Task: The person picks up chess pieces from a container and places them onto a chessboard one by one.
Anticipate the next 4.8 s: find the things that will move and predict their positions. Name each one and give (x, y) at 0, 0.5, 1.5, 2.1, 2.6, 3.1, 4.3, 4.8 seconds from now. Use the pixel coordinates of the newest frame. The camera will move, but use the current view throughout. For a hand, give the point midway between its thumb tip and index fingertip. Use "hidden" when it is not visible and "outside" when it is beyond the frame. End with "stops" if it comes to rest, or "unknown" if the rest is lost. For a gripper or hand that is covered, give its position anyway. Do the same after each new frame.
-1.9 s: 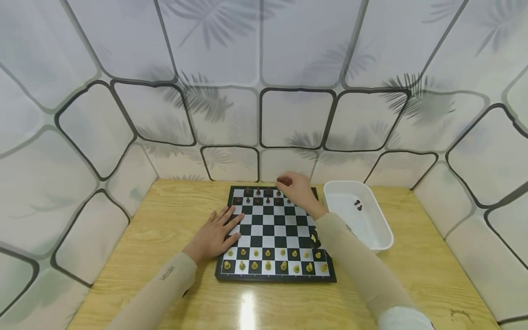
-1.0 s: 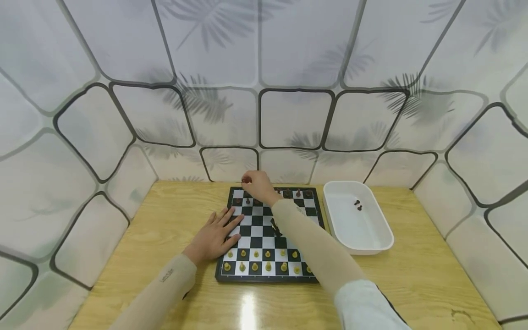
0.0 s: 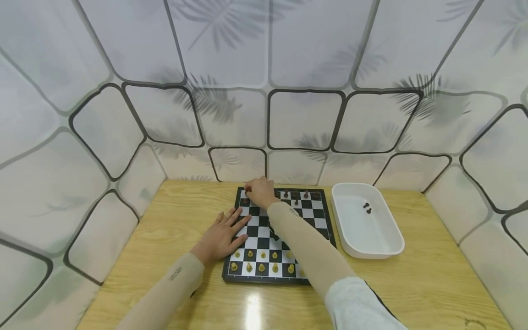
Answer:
dark brown chess pawn: (369, 211) (369, 211) (369, 211) hidden hidden hidden (365, 213) (356, 202)
right hand: (246, 190) (244, 190) (287, 173) (332, 181) (361, 194) (368, 206) (361, 214) (349, 202)

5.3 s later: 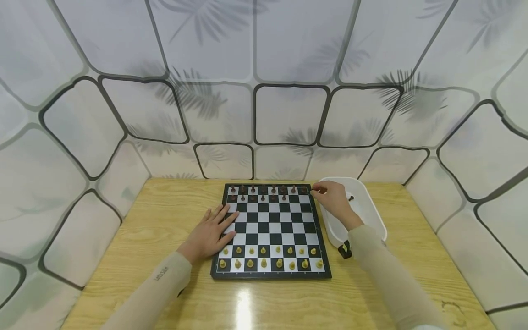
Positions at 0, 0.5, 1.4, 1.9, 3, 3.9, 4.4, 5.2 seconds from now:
dark brown chess pawn: (318, 190) (302, 190) (296, 194) (296, 195) stops
right hand: (312, 191) (296, 191) (293, 196) (293, 197) (336, 180) (352, 197) (350, 200) (346, 205)

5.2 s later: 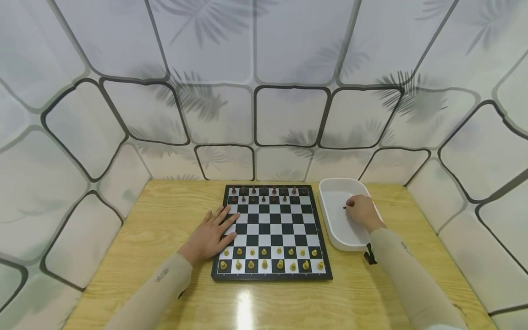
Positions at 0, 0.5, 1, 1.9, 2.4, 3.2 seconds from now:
dark brown chess pawn: (346, 207) (345, 196) (334, 186) (315, 186) (308, 190) (306, 196)
right hand: (347, 206) (341, 199) (328, 188) (310, 188) (304, 194) (304, 199)

